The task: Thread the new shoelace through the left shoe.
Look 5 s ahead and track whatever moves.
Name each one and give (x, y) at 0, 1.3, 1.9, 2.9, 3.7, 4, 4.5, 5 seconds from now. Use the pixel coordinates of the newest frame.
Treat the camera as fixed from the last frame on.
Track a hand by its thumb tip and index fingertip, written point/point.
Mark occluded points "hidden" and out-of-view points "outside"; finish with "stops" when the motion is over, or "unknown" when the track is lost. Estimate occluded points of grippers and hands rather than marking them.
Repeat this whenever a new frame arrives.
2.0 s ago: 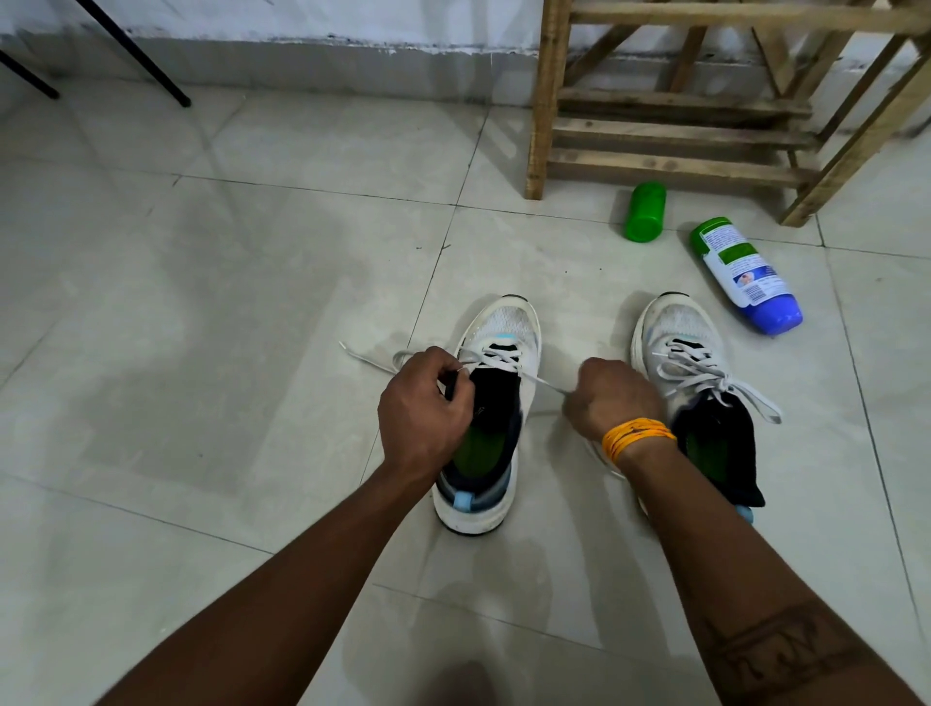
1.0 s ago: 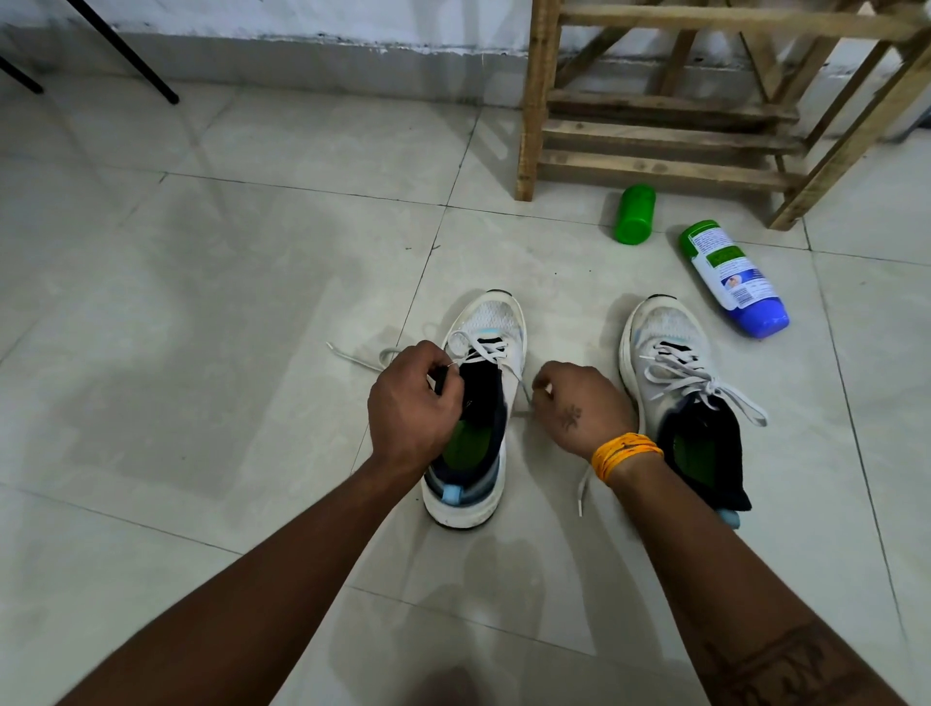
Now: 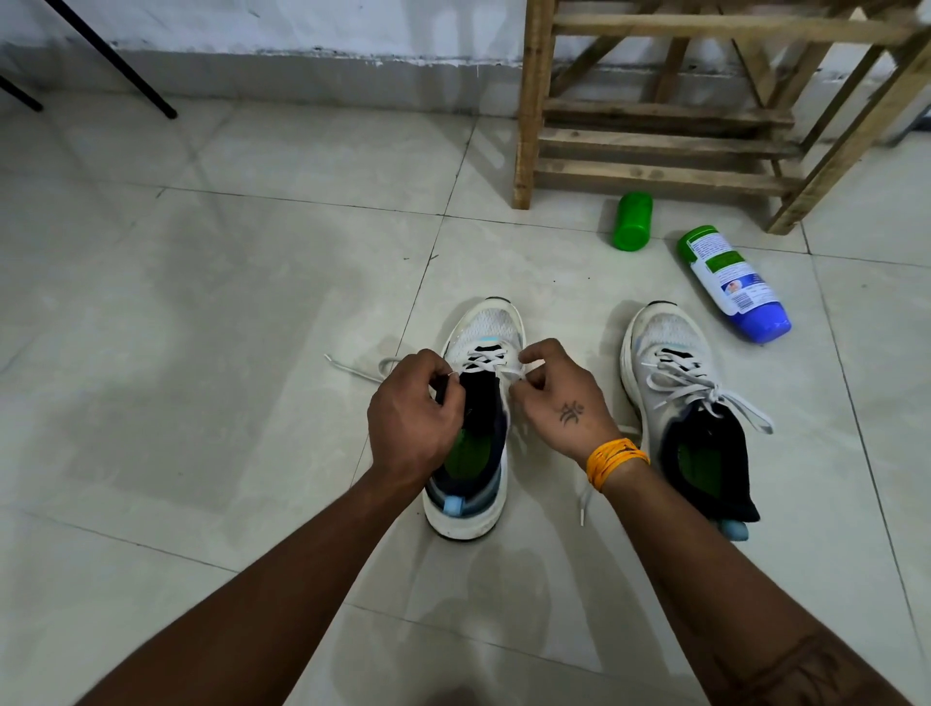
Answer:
white sneaker with green insole: (477, 419) (463, 423) (463, 423) (463, 423) (468, 417) (468, 418) (459, 424) (463, 427)
white shoelace: (493, 364) (483, 363) (480, 347) (485, 330) (465, 363) (456, 373) (463, 367) (462, 367)
left hand: (448, 380)/(447, 383) (485, 332)/(487, 334) (467, 316)/(471, 321) (460, 329)/(444, 332) (441, 368)/(446, 375) (439, 375)/(444, 374) (451, 364)/(458, 381) (444, 380)/(449, 381)
right hand: (517, 383)/(521, 373) (489, 347)/(474, 355) (523, 336)/(525, 351) (521, 327)/(516, 326) (479, 358)/(480, 366) (469, 357)/(469, 368) (477, 363)/(481, 380) (466, 364)/(465, 381)

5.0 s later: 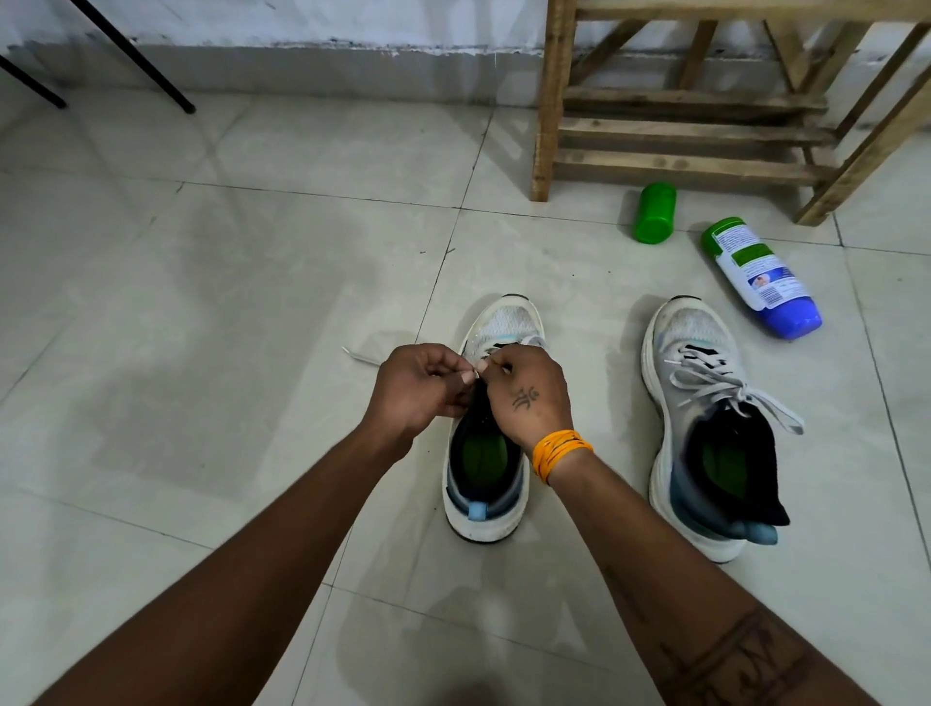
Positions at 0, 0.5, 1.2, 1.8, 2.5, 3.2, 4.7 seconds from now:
white sneaker with green insole: (483, 425) (500, 427) (500, 427) (499, 429) (502, 426) (502, 413) (493, 451)
white shoelace: (482, 364) (481, 375) (483, 376) (480, 377) (491, 371) (493, 356) (455, 290)
left hand: (463, 377)/(468, 379) (392, 398)/(390, 397) (395, 406)/(394, 404) (446, 389)/(434, 385) (458, 369)/(442, 409) (459, 298)/(474, 311) (438, 206)/(468, 221)
right hand: (485, 362)/(484, 378) (544, 395)/(553, 388) (542, 394)/(550, 391) (541, 395)/(549, 392) (539, 395)/(548, 389) (550, 388)/(557, 390) (468, 335)/(460, 362)

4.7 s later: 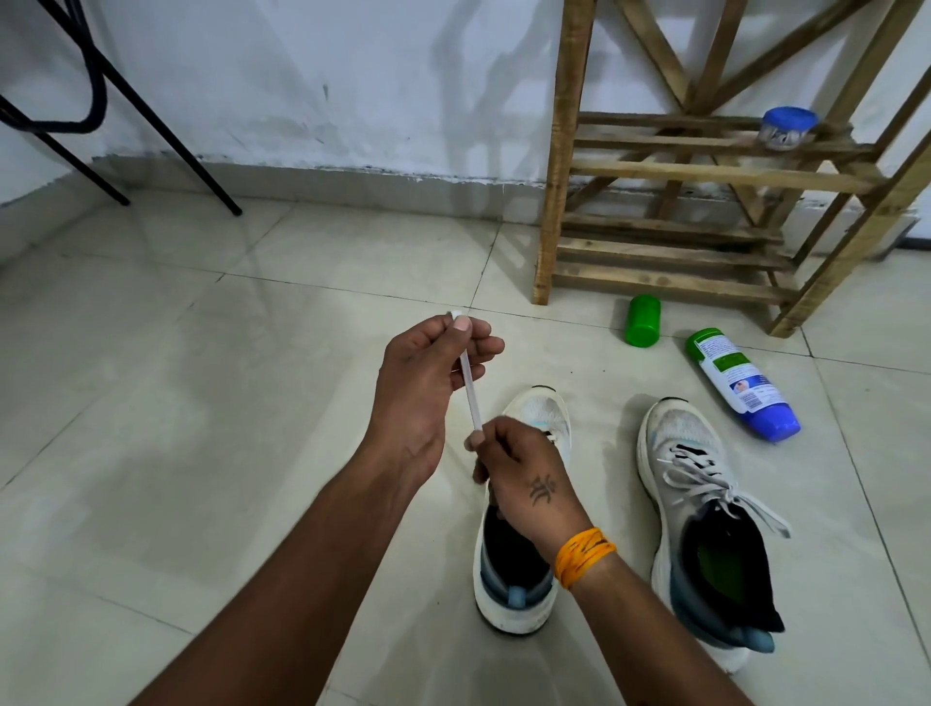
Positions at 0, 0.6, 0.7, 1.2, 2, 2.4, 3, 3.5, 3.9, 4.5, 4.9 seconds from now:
white sneaker with green insole: (509, 536) (509, 536) (509, 536) (509, 536) (537, 519) (533, 519) (529, 528) (522, 520) (525, 519) (515, 524) (514, 524)
white shoelace: (470, 390) (467, 396) (469, 395) (453, 403) (540, 452) (543, 455) (552, 465) (537, 451) (535, 457) (522, 454) (529, 463)
left hand: (461, 323)/(485, 335) (467, 334)/(489, 345) (468, 340)/(490, 352) (461, 349)/(480, 347) (531, 471)/(532, 478) (535, 470)/(536, 477) (547, 475)/(540, 481) (524, 468)/(531, 480) (521, 465)/(529, 474) stops
right hand: (479, 428)/(471, 453) (474, 439)/(467, 447) (467, 417)/(460, 423) (458, 455)/(448, 466) (558, 473)/(556, 472) (556, 480)/(549, 466) (561, 482)/(547, 470) (551, 488)/(542, 464) (547, 484)/(540, 460) (544, 486)/(535, 465) (549, 486)/(536, 468)

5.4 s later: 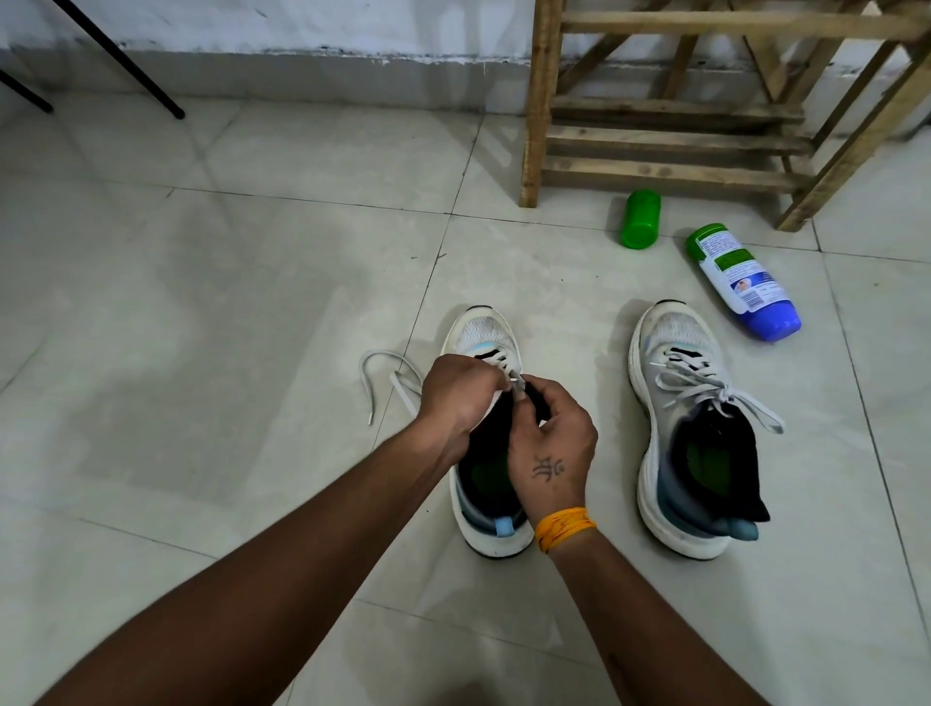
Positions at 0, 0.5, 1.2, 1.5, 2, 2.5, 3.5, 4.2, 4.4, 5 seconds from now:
white sneaker with green insole: (490, 437) (493, 439) (492, 431) (487, 428) (484, 429) (485, 432) (483, 428) (484, 432) (479, 453) (479, 453)
white shoelace: (509, 374) (490, 352) (496, 377) (498, 371) (494, 367) (493, 366) (490, 362) (501, 372) (508, 366) (494, 372)
left hand: (509, 390)/(498, 397) (502, 372)/(505, 384) (471, 405)/(457, 385) (465, 402)/(444, 413) (458, 395)/(439, 408) (456, 394)/(437, 409) (454, 391)/(435, 407) (459, 392)/(438, 410) (511, 391)/(493, 386) (484, 338)/(488, 341)
right hand: (525, 391)/(515, 381) (534, 380)/(521, 369) (578, 376)/(571, 384) (536, 383)/(535, 373) (531, 386)/(531, 381) (545, 392)/(554, 392) (526, 385)/(524, 384) (552, 380)/(545, 388) (538, 361)/(529, 372) (510, 358)/(505, 377)

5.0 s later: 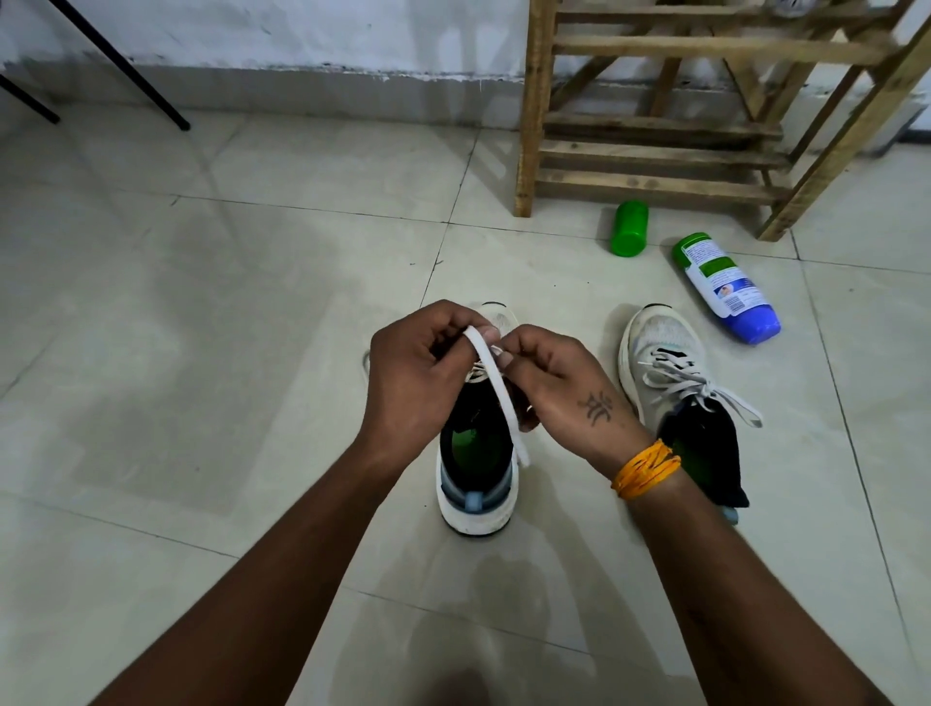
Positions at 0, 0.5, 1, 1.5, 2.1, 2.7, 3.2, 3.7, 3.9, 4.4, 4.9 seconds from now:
white sneaker with green insole: (479, 422) (479, 422) (479, 422) (479, 422) (479, 422) (468, 426) (461, 421) (471, 413) (479, 415) (488, 405) (495, 406)
white shoelace: (490, 367) (477, 355) (485, 348) (487, 351) (485, 370) (475, 369) (478, 367) (474, 371) (480, 376) (494, 363) (495, 364)
left hand: (481, 334)/(484, 337) (461, 331)/(466, 331) (461, 334)/(460, 335) (438, 352)/(438, 347) (466, 387)/(454, 390) (445, 390)/(450, 390) (448, 383)/(457, 386) (436, 381)/(446, 389) (397, 401)/(403, 407) (460, 382)/(464, 384) (435, 396)/(434, 390)
right hand: (505, 354)/(501, 372) (508, 345)/(507, 354) (509, 347)/(515, 356) (543, 355)/(545, 354) (500, 370)/(501, 375) (475, 374)/(473, 383) (475, 377)/(476, 397) (484, 409)/(488, 389) (517, 412)/(522, 399) (522, 397)/(529, 388) (529, 397)/(536, 388)

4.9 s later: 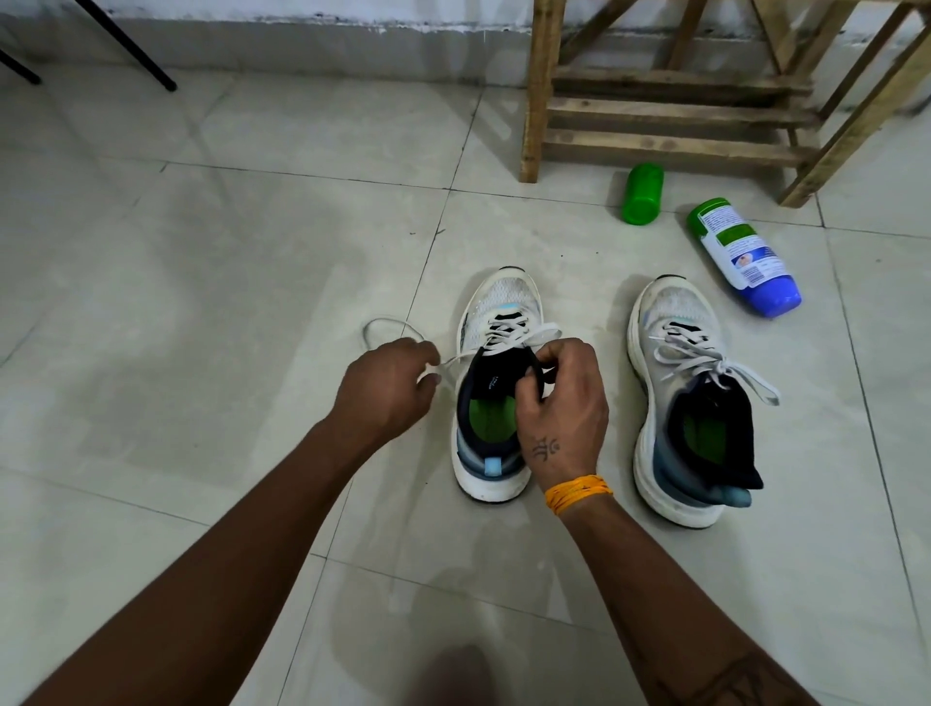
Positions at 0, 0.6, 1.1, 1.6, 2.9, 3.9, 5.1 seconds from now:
white sneaker with green insole: (496, 386) (503, 387) (502, 387) (504, 383) (462, 399) (462, 399) (519, 386)
white shoelace: (498, 339) (504, 339) (506, 339) (505, 327) (423, 254) (482, 288) (522, 333)
left hand: (435, 372)/(434, 366) (433, 373)/(432, 368) (441, 367)/(463, 366) (476, 297)/(477, 303) (419, 175)/(451, 191) (484, 286)/(503, 271) (515, 352)/(517, 354)
right hand: (533, 374)/(540, 365) (538, 376)/(544, 363) (541, 380)/(547, 367) (544, 382)/(549, 365) (442, 330)/(439, 340) (499, 275)/(498, 280) (535, 358)/(531, 351)

